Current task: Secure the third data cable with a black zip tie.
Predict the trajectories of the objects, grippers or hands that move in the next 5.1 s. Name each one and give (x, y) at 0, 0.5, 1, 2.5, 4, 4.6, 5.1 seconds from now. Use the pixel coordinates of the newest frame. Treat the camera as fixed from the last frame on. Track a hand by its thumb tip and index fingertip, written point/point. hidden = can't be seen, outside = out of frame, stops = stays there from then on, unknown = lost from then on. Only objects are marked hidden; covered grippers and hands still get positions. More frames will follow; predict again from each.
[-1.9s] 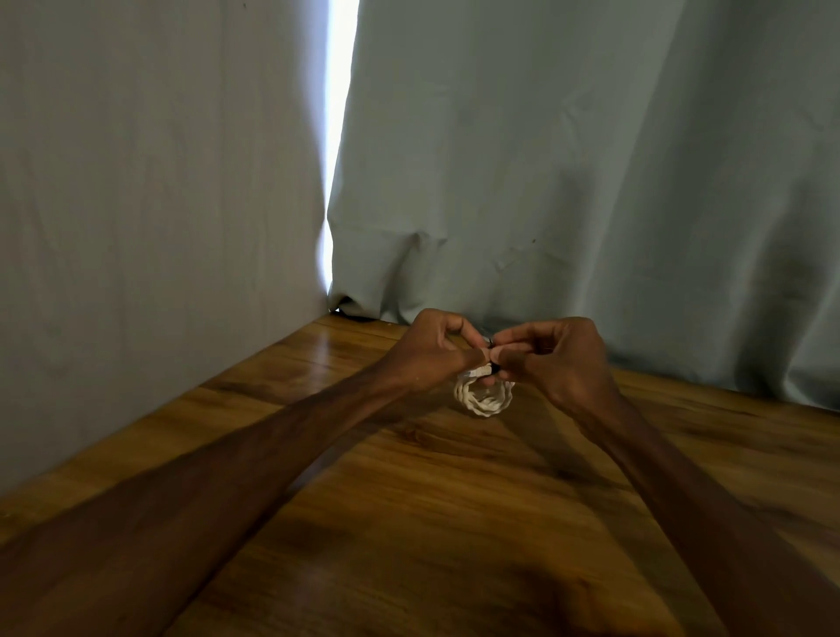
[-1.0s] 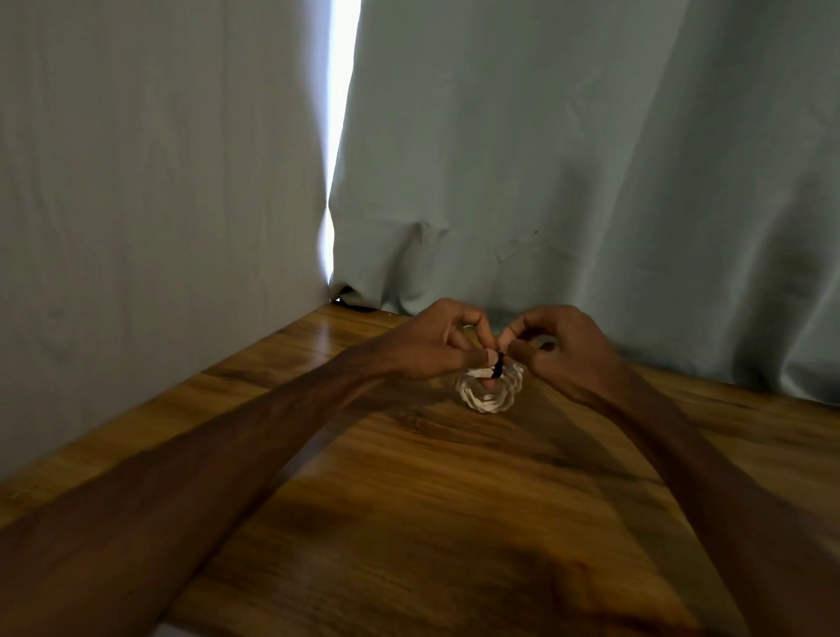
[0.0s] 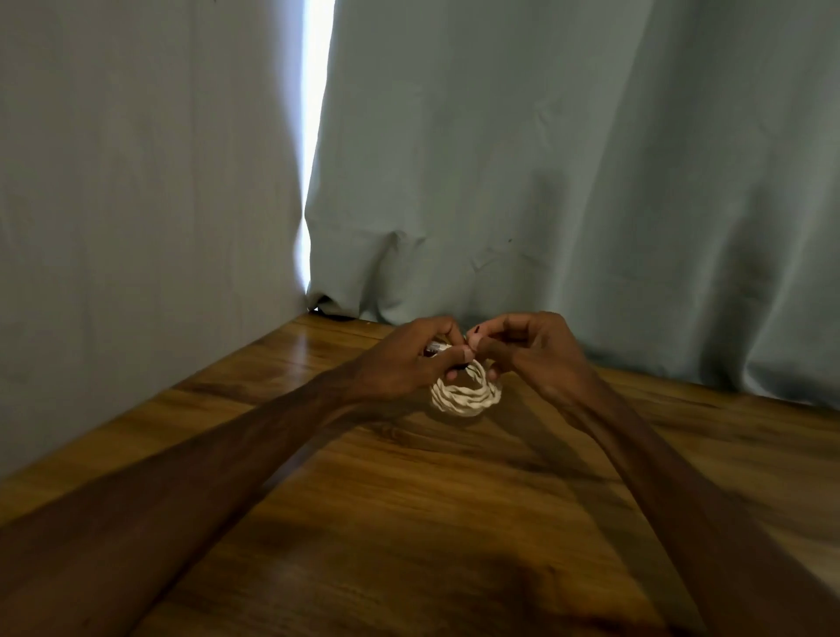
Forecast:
coiled white twisted cable: (466, 390) (500, 419) (509, 420) (467, 389) (479, 395) (475, 400) (472, 404)
black zip tie: (471, 339) (497, 375) (503, 369) (479, 340) (483, 347) (479, 353) (475, 356)
left hand: (472, 350)/(462, 360) (493, 380)/(484, 406) (501, 383)/(485, 410) (469, 353)/(474, 368) (483, 359)/(479, 372) (481, 364)/(476, 381) (479, 366)/(476, 382)
right hand: (478, 341)/(475, 337) (495, 351)/(499, 357) (498, 341)/(503, 347) (493, 332)/(486, 333) (492, 350)/(487, 332) (491, 354)/(482, 340) (486, 359)/(481, 346)

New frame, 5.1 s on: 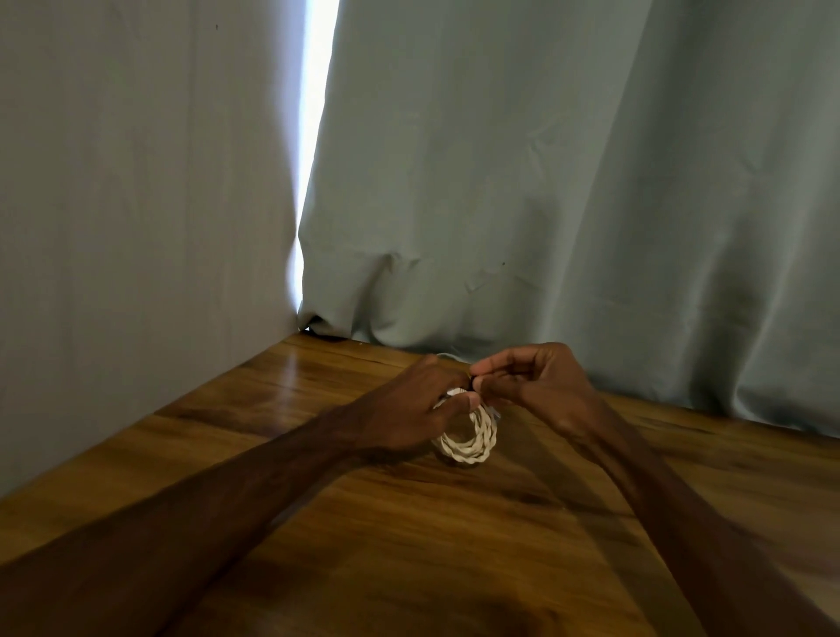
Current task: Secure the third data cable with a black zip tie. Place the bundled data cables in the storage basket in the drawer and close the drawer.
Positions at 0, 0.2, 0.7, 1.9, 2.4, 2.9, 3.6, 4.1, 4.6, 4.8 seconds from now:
coiled white twisted cable: (467, 431) (467, 430) (463, 431) (590, 421) outside outside outside outside hidden hidden
black zip tie: (471, 382) (471, 383) (469, 384) (577, 382) outside outside hidden hidden hidden hidden
left hand: (476, 393)/(472, 409) (476, 393)/(476, 407) (474, 395)/(470, 410) (587, 398)/(579, 399) outside outside outside outside outside outside
right hand: (482, 385)/(477, 373) (481, 384)/(474, 373) (478, 386)/(472, 373) (607, 424)/(608, 394) outside outside outside outside unknown

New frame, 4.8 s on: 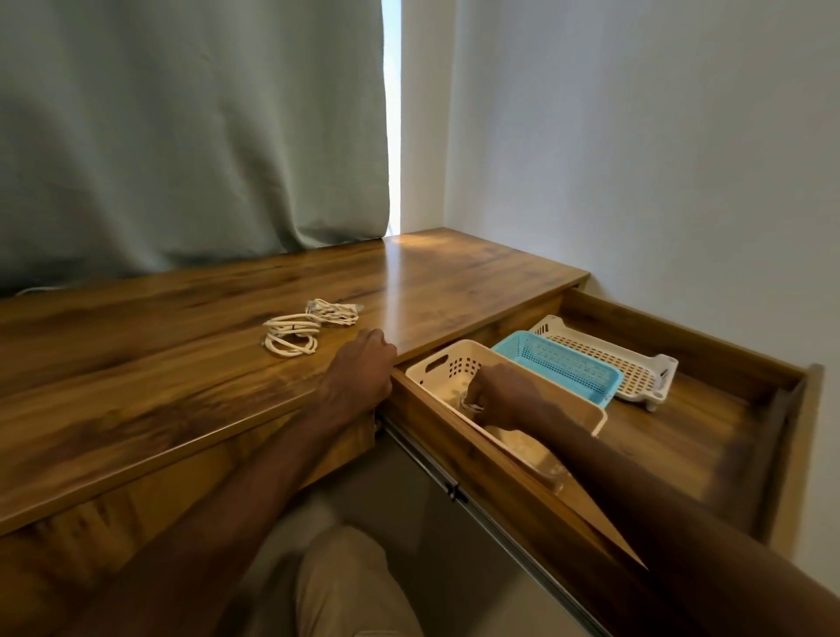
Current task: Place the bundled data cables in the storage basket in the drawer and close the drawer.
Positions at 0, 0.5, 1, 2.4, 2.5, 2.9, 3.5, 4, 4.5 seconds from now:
small white cable bundle: (333, 311) (344, 309) (375, 305) hidden hidden (529, 365) (529, 365) (529, 365) hidden
looped white cable bundle: (291, 335) (291, 335) (291, 335) (395, 307) (418, 295) (545, 288) (558, 332) (555, 330) hidden
left hand: (386, 364)/(391, 351) (315, 321)/(326, 307) (322, 325)/(319, 327) (359, 320)/(354, 288) (374, 317)/(370, 289) (455, 326)/(453, 328) (466, 323)/(466, 324) (471, 337)/(465, 332) (625, 491)/(631, 469)
right hand: (471, 419)/(467, 399) (352, 321)/(353, 289) (381, 321)/(387, 302) (397, 320)/(404, 303) (417, 311)/(427, 297) (542, 302)/(550, 300) (560, 344)/(566, 346) (563, 336)/(565, 343) (604, 408)/(604, 409)

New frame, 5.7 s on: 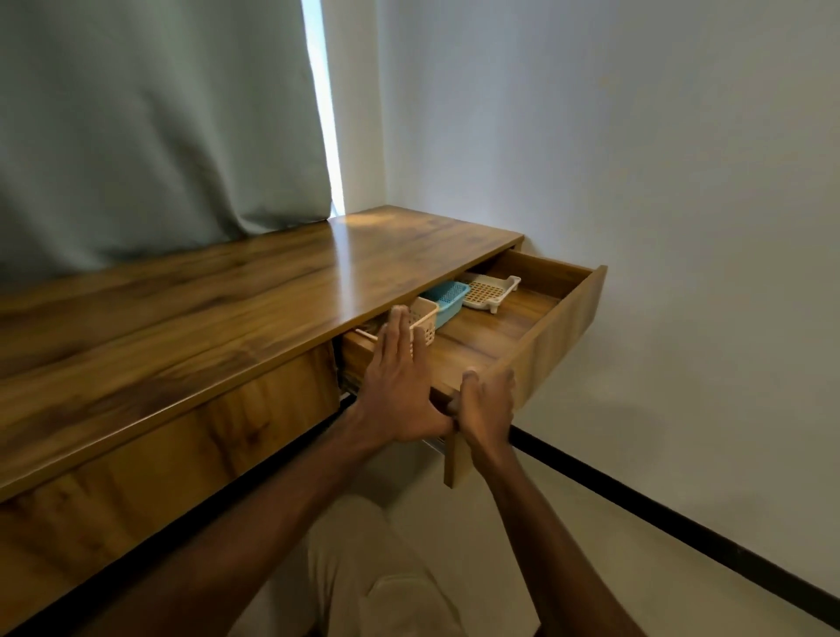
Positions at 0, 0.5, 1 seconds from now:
wooden drawer: (483, 328) (440, 312) (432, 310)
left hand: (463, 416)/(420, 316) (368, 353)/(334, 324) (342, 339)/(333, 322)
right hand: (473, 370)/(499, 368) (391, 325)/(404, 327) (379, 335)/(393, 319)

